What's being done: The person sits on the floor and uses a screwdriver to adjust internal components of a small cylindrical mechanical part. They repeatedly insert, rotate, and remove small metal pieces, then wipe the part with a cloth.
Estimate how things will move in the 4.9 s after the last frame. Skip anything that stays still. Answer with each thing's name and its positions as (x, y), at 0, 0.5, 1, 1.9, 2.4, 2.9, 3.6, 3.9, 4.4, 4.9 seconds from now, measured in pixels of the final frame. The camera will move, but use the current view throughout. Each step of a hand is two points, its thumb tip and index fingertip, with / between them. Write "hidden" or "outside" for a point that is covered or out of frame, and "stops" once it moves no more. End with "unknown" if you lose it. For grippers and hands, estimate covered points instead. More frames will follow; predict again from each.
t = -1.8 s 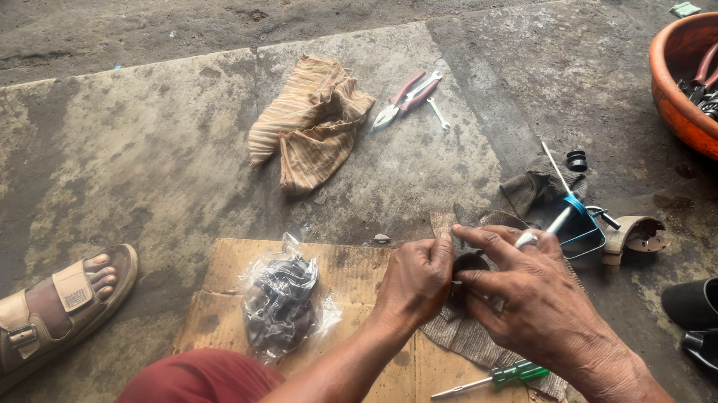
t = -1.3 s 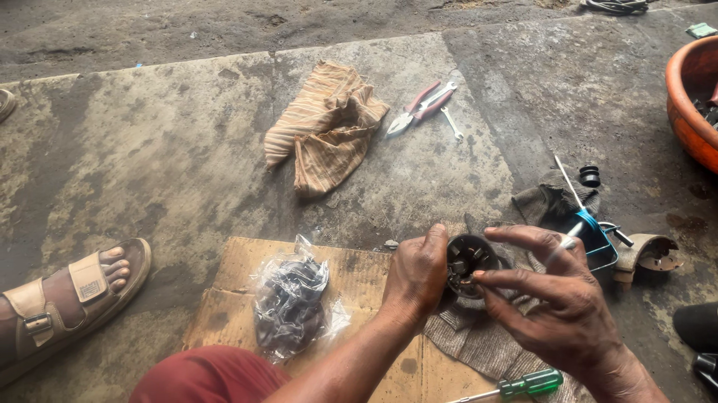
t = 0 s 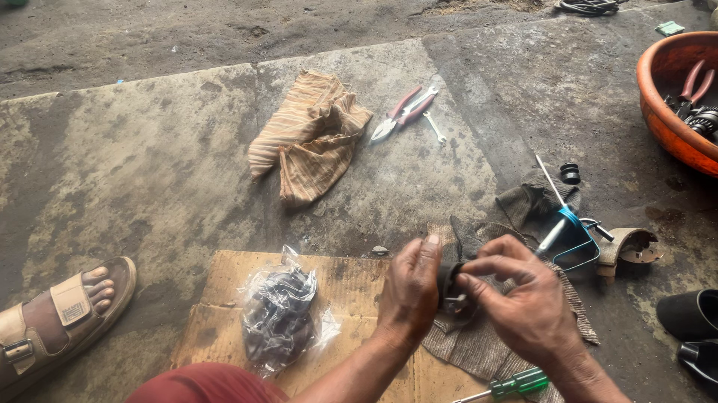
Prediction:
black cylindrical motor housing: (451, 284) (440, 279) (445, 276) (442, 278) (444, 281) (446, 281) (443, 269) (450, 274) (457, 283) (452, 286)
small clear-handled screwdriver: hidden hidden hidden hidden hidden hidden (545, 253) (516, 271) (507, 262) (510, 261)
left hand: (429, 237)/(434, 267) (409, 233)/(428, 260) (407, 232)/(434, 258) (398, 230)/(427, 254) (400, 232)/(429, 258) (406, 236)/(433, 264) (414, 229)/(445, 249) (422, 235)/(447, 259) (436, 237)/(442, 278) (426, 234)/(454, 275)
right hand: (458, 284)/(464, 285) (450, 279)/(454, 290) (451, 291)/(457, 281) (451, 294)/(456, 291) (449, 295)/(457, 297) (457, 286)/(471, 285) (474, 295)/(479, 280) (456, 308)/(452, 290) (462, 312)/(463, 298) (460, 300)/(455, 291)

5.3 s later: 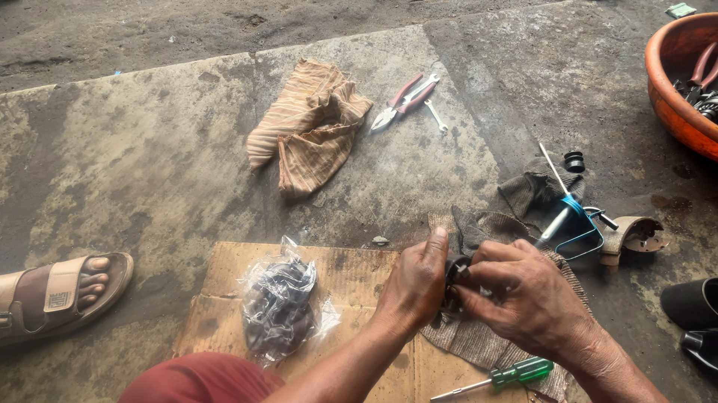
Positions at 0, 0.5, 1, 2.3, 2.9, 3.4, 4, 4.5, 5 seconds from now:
black cylindrical motor housing: (457, 275) (459, 280) (461, 282) (440, 252) stops
small clear-handled screwdriver: (513, 248) (516, 246) (509, 250) (498, 258) (519, 252) (518, 255) (505, 260) (519, 257) (514, 260)
left hand: (435, 229)/(446, 276) (428, 226)/(458, 268) (433, 226)/(461, 281) (397, 225)/(434, 245) (396, 219)/(432, 237) (397, 223)/(435, 234) stops
right hand: (461, 299)/(466, 291) (461, 292)/(457, 275) (460, 289)/(471, 283) (435, 300)/(433, 278) (443, 298)/(462, 249) (438, 297)/(459, 246) (435, 301)/(439, 273) (439, 294)/(445, 259) (440, 293)/(445, 262)

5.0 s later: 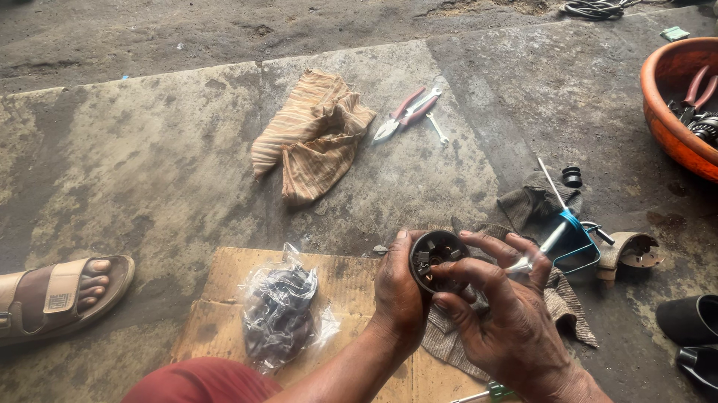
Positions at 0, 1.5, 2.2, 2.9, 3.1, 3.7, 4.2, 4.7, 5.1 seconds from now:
black cylindrical motor housing: (439, 261) (461, 277) (465, 294) (461, 291) (456, 273) (454, 265) (470, 259) (461, 256) (465, 268)
small clear-handled screwdriver: (515, 270) (538, 258) (518, 257) hidden hidden hidden hidden hidden hidden
left hand: (398, 232)/(438, 241) (427, 246)/(456, 259) (452, 255)/(456, 254) (454, 273)/(456, 276) (439, 258)/(441, 253) (435, 245)/(438, 248) (431, 233)/(440, 226) (455, 260)/(459, 246) (471, 278)/(459, 248)
right hand: (442, 301)/(447, 271) (463, 281)/(466, 271) (476, 282)/(465, 255) (475, 282)/(470, 237) (486, 271)/(479, 232) (452, 306)/(462, 236) (454, 296)/(481, 243) (484, 265)/(485, 259) (474, 273)/(484, 264)

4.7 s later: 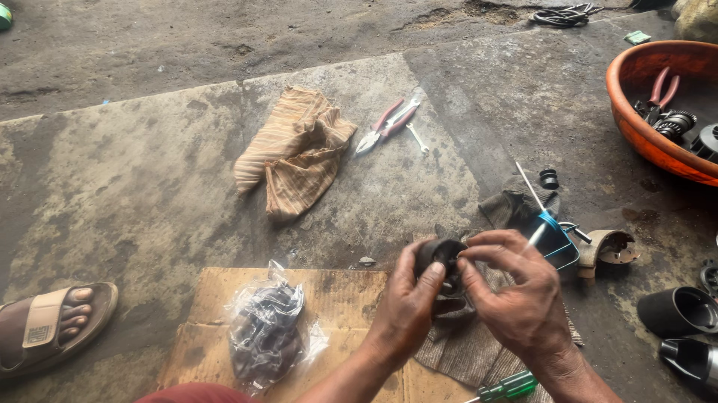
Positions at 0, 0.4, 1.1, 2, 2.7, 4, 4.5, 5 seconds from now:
black cylindrical motor housing: (442, 261) (447, 272) (446, 268) (447, 276) (447, 272) (445, 288) stops
left hand: (436, 265)/(440, 250) (452, 281)/(441, 253) (439, 270)/(446, 256) (446, 275)/(445, 260) (448, 274)/(446, 256) (458, 297)/(459, 271) (451, 284)/(456, 271) (451, 286)/(449, 277)
right hand: (464, 268)/(465, 262) (456, 277)/(466, 267) (452, 278)/(460, 269) (463, 280)/(465, 274) (460, 278)/(464, 274) (459, 285)/(473, 285) (454, 282)/(463, 282) (457, 281)/(459, 277)

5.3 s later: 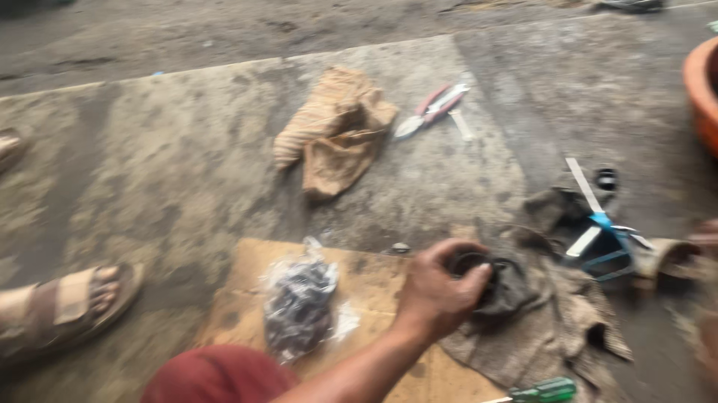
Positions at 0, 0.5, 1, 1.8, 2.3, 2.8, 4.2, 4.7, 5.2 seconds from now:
black cylindrical motor housing: (471, 272) (663, 275) (494, 255) (506, 262) (505, 254) (508, 252) (494, 247) (524, 263) (531, 275)
small clear-handled screwdriver: hidden hidden hidden (618, 238) (593, 245) hidden hidden hidden hidden
left hand: (488, 267)/(487, 254) (676, 267)/(675, 255) (511, 246)/(506, 236) (493, 264)/(496, 231) (499, 264)/(500, 225) (511, 268)/(502, 216) (476, 226)/(490, 227) (514, 255)/(522, 258) (519, 261)/(528, 267)
right hand: (515, 258)/(515, 242) (470, 274)/(464, 253) (636, 260)/(627, 223) (530, 264)/(525, 246) (516, 261)/(521, 245) (524, 254)/(524, 249) (542, 256)/(538, 247) (522, 273)/(531, 253) (556, 252)/(545, 245)

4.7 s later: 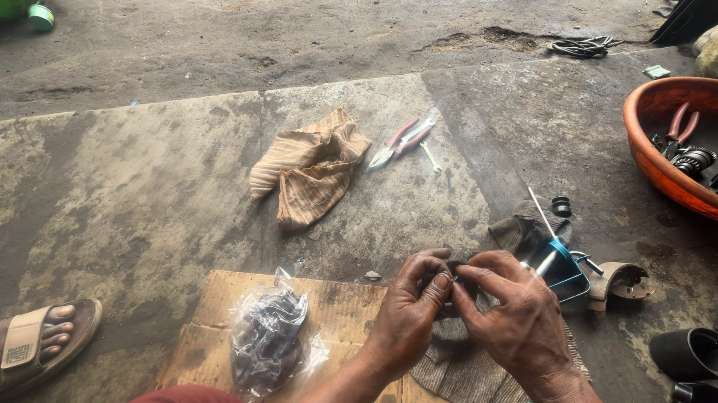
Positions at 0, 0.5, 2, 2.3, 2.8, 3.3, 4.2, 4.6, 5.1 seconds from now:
black cylindrical motor housing: (454, 284) (462, 296) (447, 288) (447, 292) (445, 295) (449, 289) stops
small metal spring: hidden hidden hidden (453, 265) (450, 265) (450, 285) hidden hidden hidden
left hand: (445, 277)/(453, 280) (451, 283)/(459, 287) (438, 280)/(446, 259) (447, 274)/(455, 261) (446, 274)/(452, 267) (428, 285)/(445, 258) (432, 289)/(451, 261) stops
right hand: (455, 293)/(462, 274) (484, 272)/(475, 265) (468, 286)/(467, 280) (468, 282)/(461, 278) (462, 289)/(459, 271) (452, 302)/(455, 290) stops

